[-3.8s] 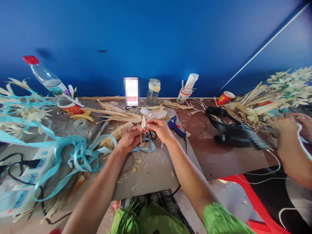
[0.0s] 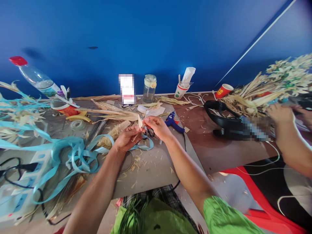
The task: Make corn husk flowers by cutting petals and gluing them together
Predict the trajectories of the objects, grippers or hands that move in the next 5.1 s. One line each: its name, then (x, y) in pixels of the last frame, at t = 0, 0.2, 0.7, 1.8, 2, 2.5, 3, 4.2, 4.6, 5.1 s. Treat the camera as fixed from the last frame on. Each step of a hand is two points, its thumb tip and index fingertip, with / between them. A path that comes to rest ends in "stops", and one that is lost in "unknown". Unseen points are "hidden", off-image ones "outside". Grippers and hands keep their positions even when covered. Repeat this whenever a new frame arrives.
folded corn husk piece: (140, 124) (139, 123) (140, 124) (137, 121) (137, 121) (136, 121) (132, 122) (133, 124) (134, 124) (136, 125)
black-handled scissors: (148, 131) (148, 131) (148, 131) (148, 131) (148, 131) (148, 131) (148, 131) (151, 115) (153, 112) (148, 118)
left hand: (140, 130)/(142, 130) (140, 129)/(142, 130) (140, 130)/(143, 131) (140, 128)/(138, 127) (137, 126)/(137, 126) (137, 126)/(137, 128) (133, 126)/(133, 126) (133, 129)/(134, 129) (136, 128)/(136, 129) (137, 129)/(137, 130)
right hand: (145, 120)/(144, 124) (146, 121)/(142, 121) (142, 123)/(144, 127) (148, 121)/(147, 122) (143, 124)/(142, 124) (139, 127)/(137, 126) (159, 113)/(156, 112) (149, 122)/(150, 113) (147, 120)/(147, 112) (143, 121)/(142, 120)

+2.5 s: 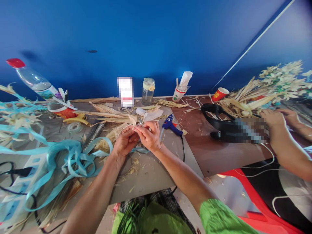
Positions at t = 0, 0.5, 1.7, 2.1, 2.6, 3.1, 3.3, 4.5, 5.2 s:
black-handled scissors: (146, 134) (146, 134) (150, 118) (153, 116) (147, 122) (150, 121) (152, 120) (164, 114) (146, 120)
left hand: (136, 129)/(135, 130) (132, 129)/(131, 129) (132, 132)/(132, 132) (134, 131)/(135, 132) (135, 132)/(136, 133) (139, 135)/(139, 136) (137, 134)/(137, 134) (135, 127)/(133, 128) (134, 129)/(134, 129)
right hand: (137, 130)/(136, 129) (157, 116)/(155, 115) (148, 125)/(148, 116) (146, 123)/(146, 115) (142, 124)/(140, 123) (140, 128)/(142, 121) (142, 127)/(144, 121) (153, 117)/(157, 113) (142, 126)/(146, 119)

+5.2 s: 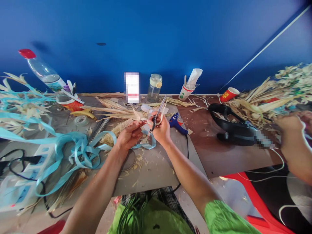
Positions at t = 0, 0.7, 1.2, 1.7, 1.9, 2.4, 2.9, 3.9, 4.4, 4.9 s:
folded corn husk piece: (137, 118) (133, 118) (127, 114) (120, 112) (123, 113) (124, 114) (126, 114) (134, 118) stops
black-handled scissors: (157, 115) (156, 114) (153, 119) (145, 132) (146, 130) (145, 129) (144, 127) (150, 123) (148, 127) (151, 124)
left hand: (140, 125)/(139, 124) (137, 123)/(136, 123) (132, 118)/(129, 118) (123, 115)/(121, 115) (125, 116)/(123, 116) (127, 116)/(124, 116) (128, 117)/(125, 116) (136, 122)/(133, 121) (137, 122)/(136, 121) (139, 121)/(139, 122)
right hand: (148, 122)/(152, 115) (146, 122)/(150, 116) (155, 118)/(148, 122) (146, 131)/(142, 139) (148, 126)/(142, 134) (145, 127)/(141, 134) (144, 126)/(140, 133) (150, 131)/(153, 115) (147, 133)/(145, 124) (151, 123)/(149, 119)

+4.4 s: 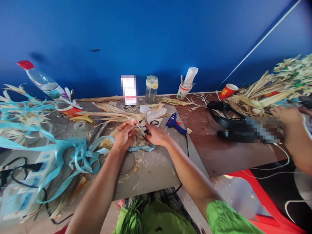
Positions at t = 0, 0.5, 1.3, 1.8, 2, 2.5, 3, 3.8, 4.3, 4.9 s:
folded corn husk piece: (134, 122) (134, 120) (139, 123) (140, 125) (140, 126) (139, 129) (140, 128) (140, 125) (141, 122) (145, 120)
left hand: (135, 124)/(134, 124) (136, 123)/(137, 124) (140, 127)/(139, 129) (140, 129)/(139, 129) (142, 130)/(141, 130) (142, 131)/(142, 131) (142, 132)/(142, 132) (137, 124)/(136, 125) (141, 126)/(140, 127) (144, 129)/(143, 128)
right hand: (146, 135)/(144, 125) (149, 125)/(147, 121) (142, 125)/(144, 126) (143, 126)/(146, 126) (143, 127)/(145, 126) stops

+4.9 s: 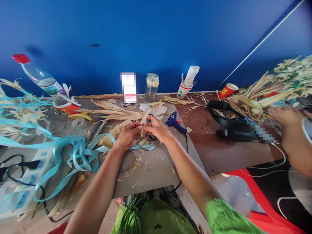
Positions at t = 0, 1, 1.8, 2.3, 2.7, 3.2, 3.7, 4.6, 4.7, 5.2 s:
folded corn husk piece: (145, 118) (140, 119) (140, 119) (142, 120) (142, 122) (141, 122) (141, 120) (141, 121) (141, 121) (139, 123)
left hand: (144, 127)/(143, 126) (137, 121)/(134, 123) (139, 123)/(138, 124) (139, 122)/(139, 126) (144, 126)/(142, 129) (143, 124)/(142, 128) (143, 124)/(141, 128) (144, 126)/(142, 125) (142, 125)/(142, 126) (138, 122)/(138, 129)
right hand: (142, 128)/(143, 120) (144, 121)/(144, 121) (143, 120)/(144, 123) (143, 120)/(144, 124) (143, 121)/(145, 124) (141, 121)/(140, 124) (146, 117)/(143, 120) (143, 120)/(144, 123) (142, 121)/(144, 124) (141, 123)/(143, 126)

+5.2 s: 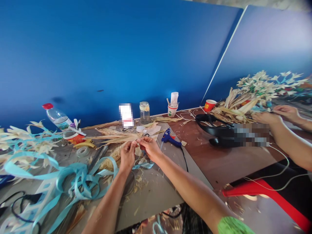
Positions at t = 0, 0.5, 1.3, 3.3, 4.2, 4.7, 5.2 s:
right hand: (137, 140)/(140, 143) (137, 141)/(140, 144) (143, 133)/(139, 140) (140, 136)/(143, 144) (143, 134)/(141, 141) (138, 138)/(142, 144) (137, 141)/(138, 143)

